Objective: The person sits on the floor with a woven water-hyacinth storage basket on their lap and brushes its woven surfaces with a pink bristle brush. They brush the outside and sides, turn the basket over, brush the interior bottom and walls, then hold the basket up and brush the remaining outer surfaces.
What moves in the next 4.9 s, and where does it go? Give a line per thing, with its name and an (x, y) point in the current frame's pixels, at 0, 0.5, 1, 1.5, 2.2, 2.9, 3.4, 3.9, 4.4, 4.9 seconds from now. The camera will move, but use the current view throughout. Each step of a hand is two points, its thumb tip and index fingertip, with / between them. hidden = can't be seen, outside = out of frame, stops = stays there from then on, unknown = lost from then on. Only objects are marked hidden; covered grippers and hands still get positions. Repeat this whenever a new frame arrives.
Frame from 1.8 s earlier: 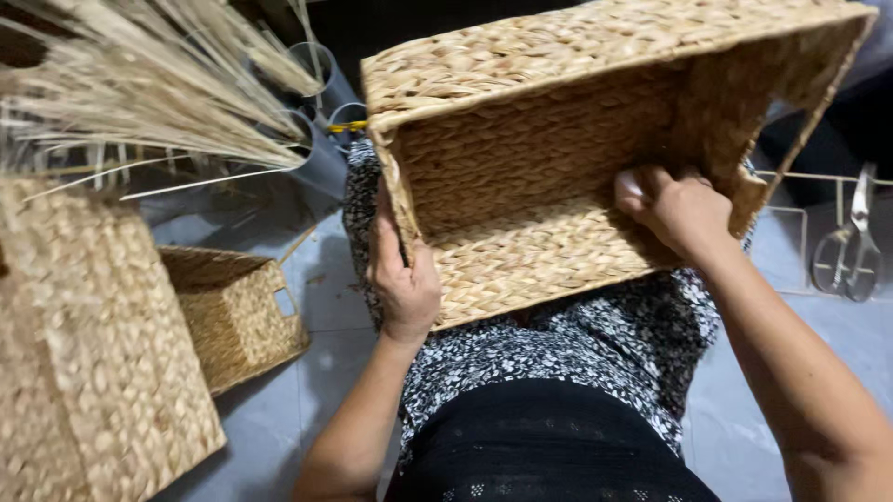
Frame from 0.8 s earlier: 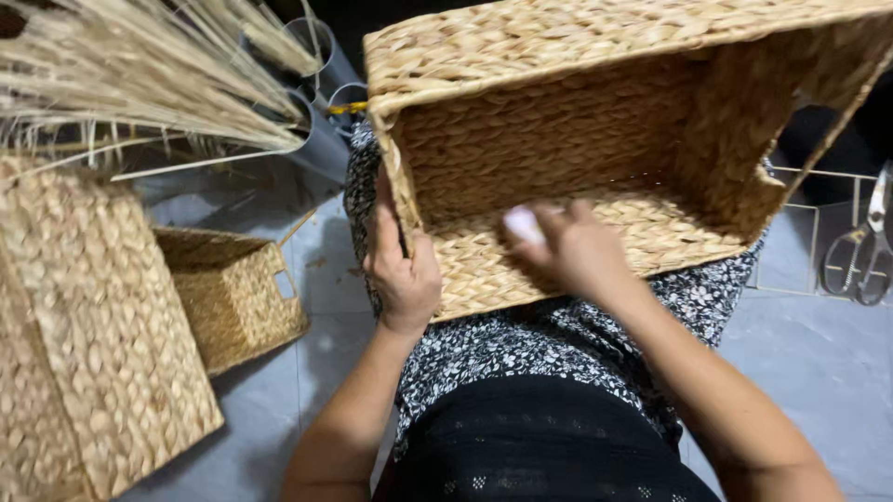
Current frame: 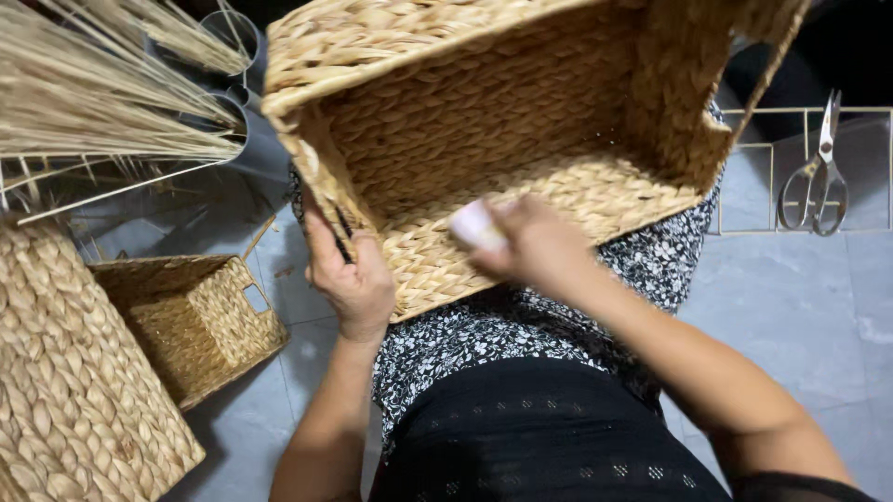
large rectangular woven basket: (516, 132) (497, 139) (508, 114) (510, 110) (509, 106) (506, 103) (514, 106) (500, 103) (503, 91) (497, 85)
pink bristle brush: (477, 226) (621, 162) (368, 138) (591, 47) (519, 36) (436, 59) (471, 80) (544, 98) (743, 102) (727, 112)
left hand: (352, 230)/(309, 183) (352, 230)/(311, 178) (341, 190)/(300, 121) (348, 192)/(310, 131) (348, 198)/(307, 133) (342, 183)/(301, 109) (352, 186)/(310, 106) (346, 183)/(297, 106) (348, 173)/(334, 106) (361, 163)/(342, 88)
right hand: (477, 262)/(491, 203) (601, 187)/(624, 145) (380, 178)/(385, 96) (568, 79)/(619, 42) (523, 70)/(539, 81) (433, 108)/(473, 99) (459, 110)/(498, 75) (536, 141)/(573, 79) (739, 127)/(781, 93) (752, 127)/(721, 105)

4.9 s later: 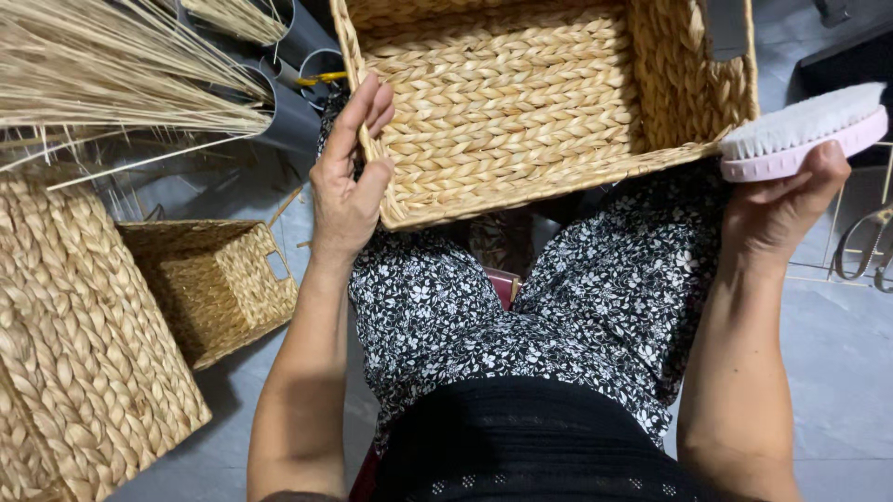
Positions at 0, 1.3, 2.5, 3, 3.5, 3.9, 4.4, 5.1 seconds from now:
large rectangular woven basket: (537, 86) (535, 101) (563, 121) (561, 124) (553, 121) (531, 129) (536, 91) (553, 41)
pink bristle brush: (805, 134) (862, 180) (882, 76) (836, 159) (826, 151) (816, 154) (848, 122) (872, 1)
left hand: (382, 158)/(368, 78) (315, 174)/(267, 99) (296, 58)/(326, 28) (325, 157)/(361, 131) (323, 155)/(350, 129) (319, 159)/(347, 129) (296, 153)/(335, 105) (323, 27)/outside
right hand: (833, 156)/(800, 123) outside/(867, 145) outside/(884, 47) (877, 179)/(830, 129) (877, 177)/(828, 123) (868, 182)/(818, 125) outside/(839, 101) outside

